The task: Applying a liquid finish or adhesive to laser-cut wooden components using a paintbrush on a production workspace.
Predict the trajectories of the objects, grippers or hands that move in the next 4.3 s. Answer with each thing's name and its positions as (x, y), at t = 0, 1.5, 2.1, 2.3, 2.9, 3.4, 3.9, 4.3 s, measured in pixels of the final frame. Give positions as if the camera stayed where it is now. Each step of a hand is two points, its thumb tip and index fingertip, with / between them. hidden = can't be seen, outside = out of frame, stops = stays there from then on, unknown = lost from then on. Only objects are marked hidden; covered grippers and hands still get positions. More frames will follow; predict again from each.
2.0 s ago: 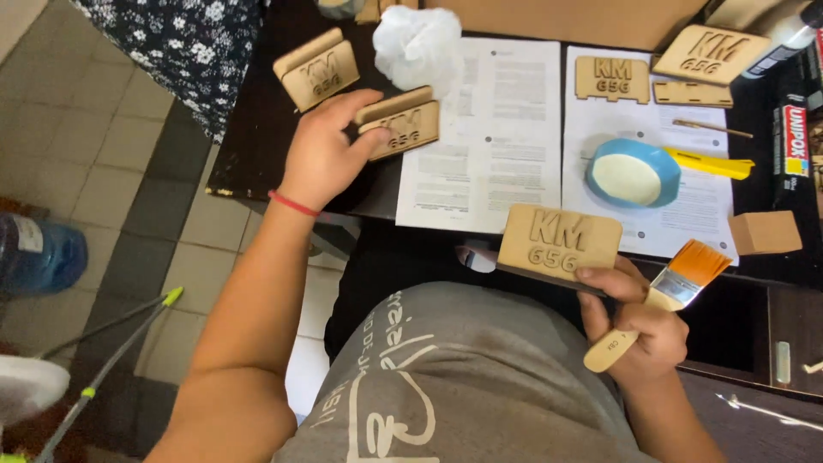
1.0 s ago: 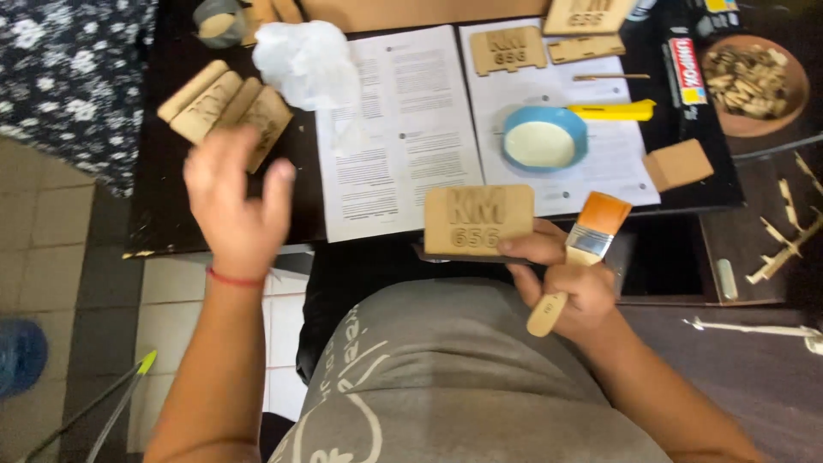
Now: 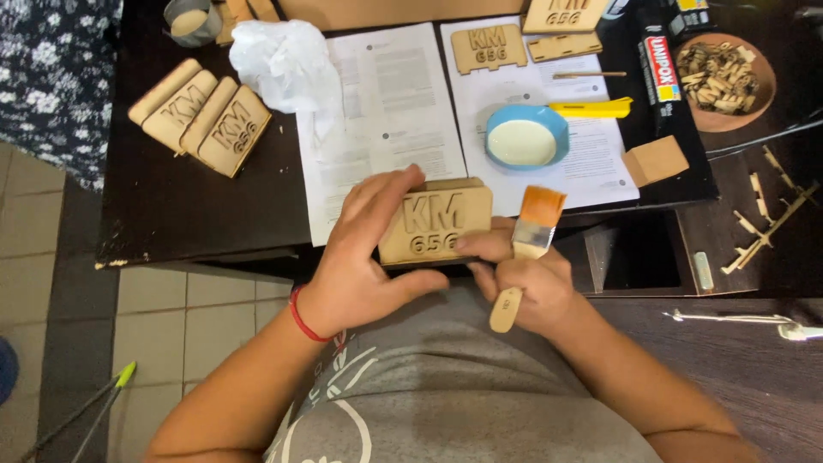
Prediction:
flat paintbrush with orange bristles: (527, 257) (576, 90) (569, 104) (563, 109) (608, 91) (620, 84) (636, 106) (634, 125)
wooden KM 656 napkin holder: (435, 225) (397, 133) (404, 132) (405, 132) (408, 127) (431, 99) (443, 95) (440, 97)
left hand: (445, 271)/(414, 168) (384, 153)/(383, 135) (376, 165)/(389, 120) (378, 183)/(399, 101) (386, 122)/(407, 104) (413, 81)/(430, 71) (437, 121)/(442, 93) (438, 121)/(429, 104)
right hand: (470, 266)/(501, 291) (559, 96)/(557, 104) (552, 110)/(550, 115) (551, 109)/(552, 114) (591, 85)/(588, 97) (627, 77)/(613, 80) (639, 99)/(630, 100) (632, 118)/(627, 120)

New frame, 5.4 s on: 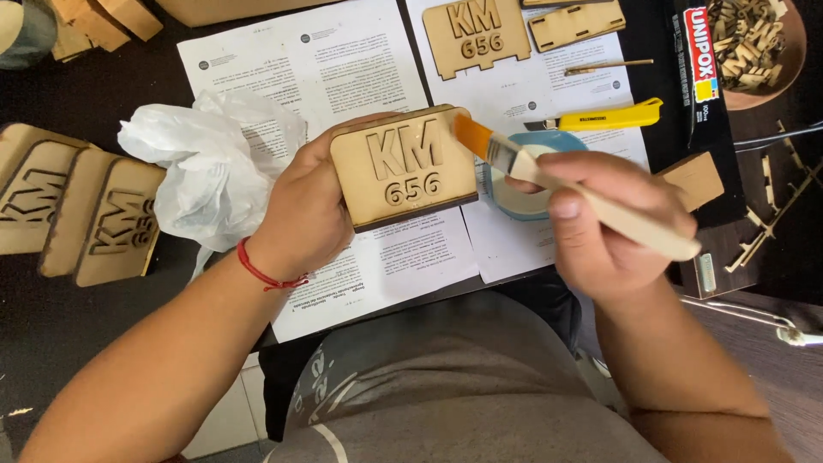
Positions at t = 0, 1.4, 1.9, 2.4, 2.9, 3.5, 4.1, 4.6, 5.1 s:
flat paintbrush with orange bristles: (566, 188) (518, 217) (580, 241) (541, 255) (484, 247) (452, 299) (459, 253) (417, 280) (604, 208)
left hand: (374, 159)/(394, 120) (366, 153)/(398, 126) (368, 158)/(394, 125) (369, 154)/(398, 126) (366, 156)/(398, 129) (358, 153)/(394, 125) (362, 150)/(397, 126) (354, 145)/(393, 120) (354, 157)/(387, 128)
right hand: (560, 202)/(556, 167) (502, 240)/(493, 211) (556, 252)/(542, 221) (512, 271)/(509, 239) (467, 275)/(462, 249) (439, 302)/(428, 286) (444, 266)/(434, 251) (415, 296)/(406, 282) (594, 220)/(577, 196)

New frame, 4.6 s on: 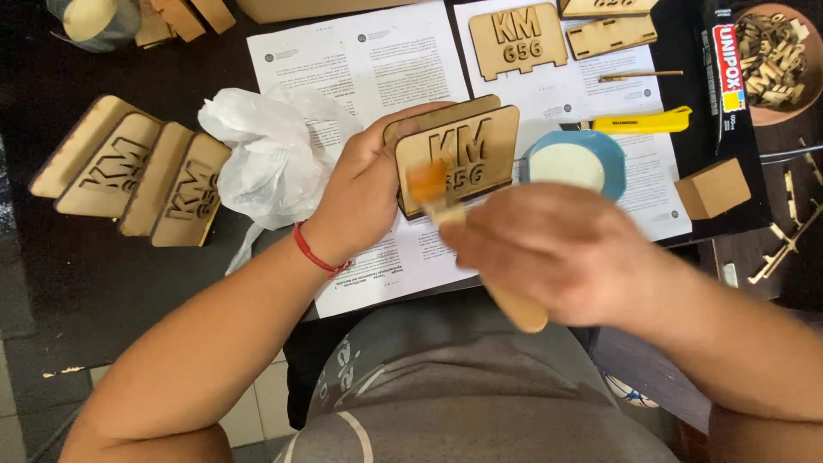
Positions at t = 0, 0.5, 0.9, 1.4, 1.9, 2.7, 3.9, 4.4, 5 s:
flat paintbrush with orange bristles: (473, 244) (642, 193) (674, 148) (713, 140) (501, 223) (519, 226) (579, 195) (541, 230) (579, 208)
wooden KM 656 napkin holder: (453, 156) (442, 152) (439, 149) (454, 159) (469, 154) (473, 157) (472, 158) (466, 153) (469, 152)
left hand: (410, 129)/(445, 110) (406, 143)/(437, 118) (398, 153)/(429, 114) (412, 174)/(446, 134) (421, 146)/(453, 129) (415, 168)/(454, 153) (428, 162)/(457, 146) (416, 181)/(455, 132) (421, 155)/(455, 140)
right hand: (470, 260)/(463, 246) (634, 203)/(615, 184) (665, 151)/(647, 145) (742, 128)/(721, 129) (491, 241)/(489, 220) (507, 247)/(506, 232) (564, 188)/(562, 180) (546, 229)/(534, 226) (562, 230)/(564, 209)

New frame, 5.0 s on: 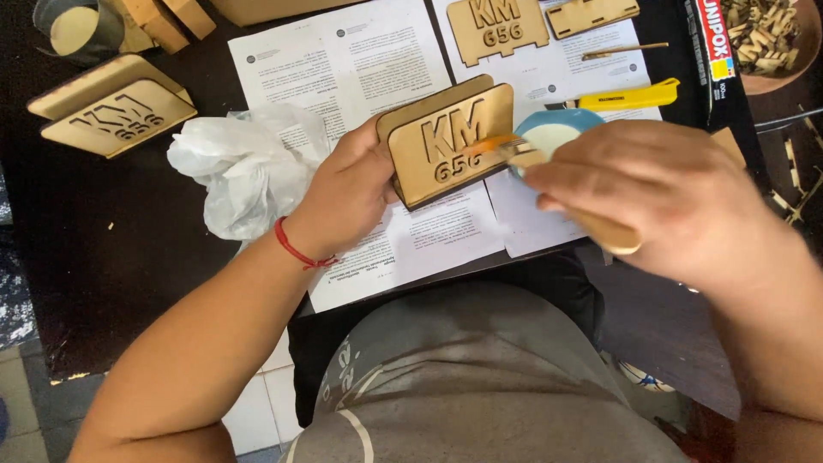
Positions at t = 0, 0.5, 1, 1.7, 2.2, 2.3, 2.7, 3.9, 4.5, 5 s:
flat paintbrush with orange bristles: (553, 188) (472, 257) (607, 195) (596, 202) (509, 222) (542, 194) (542, 188) (563, 171) (547, 200) (468, 262)
wooden KM 656 napkin holder: (447, 141) (442, 140) (440, 136) (442, 138) (449, 140) (446, 137) (440, 130) stops
left hand: (399, 148)/(433, 131) (388, 175)/(426, 120) (389, 161)/(423, 121) (394, 142)/(427, 123) (407, 172)/(437, 131) (411, 158)/(433, 115) (395, 139)/(423, 108) (398, 132)/(429, 116) (393, 138)/(415, 107) (395, 176)/(417, 129)
right hand: (539, 212)/(538, 190) (463, 265)/(461, 255) (589, 205)/(586, 192) (583, 217)/(574, 203) (513, 228)/(509, 223) (539, 198)/(539, 189) (536, 179)/(532, 175) (563, 151)/(558, 160) (542, 190)/(531, 178) (457, 270)/(454, 255)

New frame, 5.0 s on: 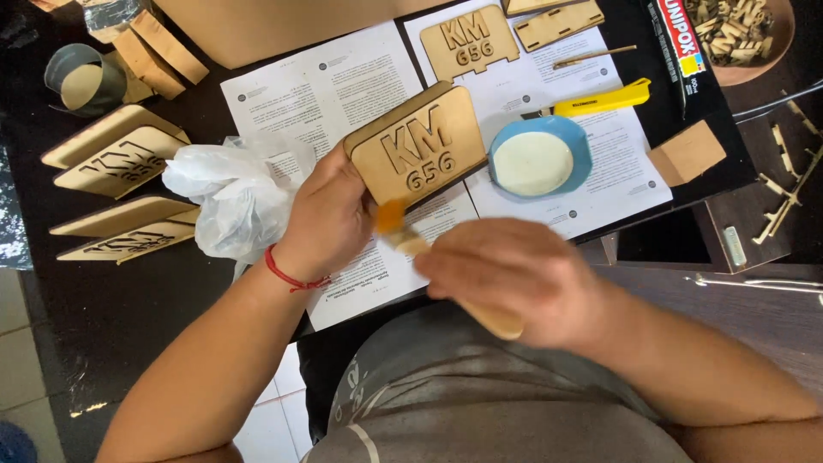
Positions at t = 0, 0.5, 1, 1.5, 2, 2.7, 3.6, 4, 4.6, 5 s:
flat paintbrush with orange bristles: (446, 268) (549, 189) (572, 168) (530, 195) (502, 210) (528, 188) (549, 170) (514, 176) (482, 179) (509, 193)
left hand: (382, 192)/(398, 146) (371, 157)/(397, 126) (384, 171)/(400, 122) (383, 170)/(398, 122) (371, 158)/(397, 115) (392, 178)/(395, 127) (371, 157)/(397, 119) (375, 157)/(399, 121) stops
right hand: (438, 276)/(431, 261) (532, 189)/(523, 182) (555, 157)/(551, 153) (520, 189)/(518, 179) (495, 203)/(494, 191) (503, 201)/(515, 174) (535, 162)/(537, 160) (497, 174)/(513, 170) (463, 175)/(472, 166) (480, 188)/(489, 184)

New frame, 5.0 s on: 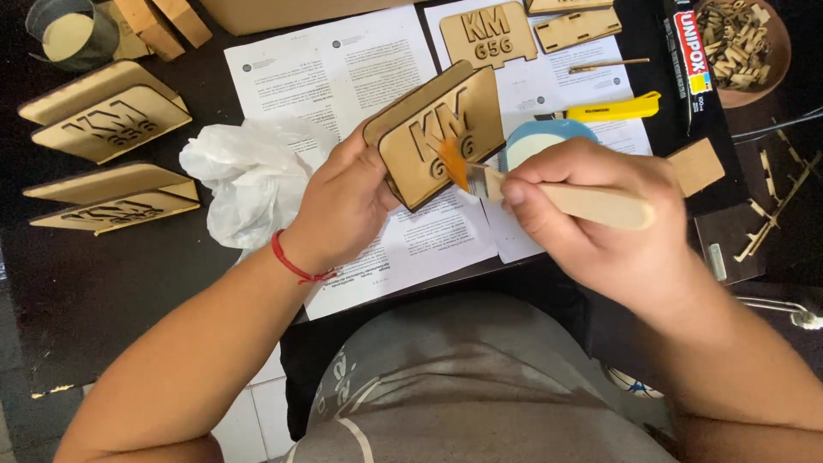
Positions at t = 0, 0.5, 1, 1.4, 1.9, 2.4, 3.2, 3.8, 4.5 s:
flat paintbrush with orange bristles: (538, 193) (579, 135) (552, 164) (582, 92) (574, 129) (541, 171) (583, 114) (604, 113) (534, 169)
wooden KM 656 napkin holder: (435, 135) (443, 146) (438, 140) (446, 153) (440, 147) (442, 148) (434, 130) (436, 132) (434, 138)
left hand: (389, 142)/(420, 115) (398, 151)/(426, 125) (396, 141)/(424, 112) (402, 150)/(431, 116) (397, 143)/(429, 123) (396, 143)/(427, 124) (400, 159)/(420, 99) (406, 156)/(426, 100) (407, 153)/(435, 118)
right hand: (508, 186)/(517, 183) (543, 116)/(550, 123) (519, 158)/(533, 153) (534, 82)/(543, 101) (521, 108)/(544, 114) (516, 160)/(522, 157) (567, 99)/(584, 112) (583, 106)/(597, 113) (504, 166)/(511, 163)

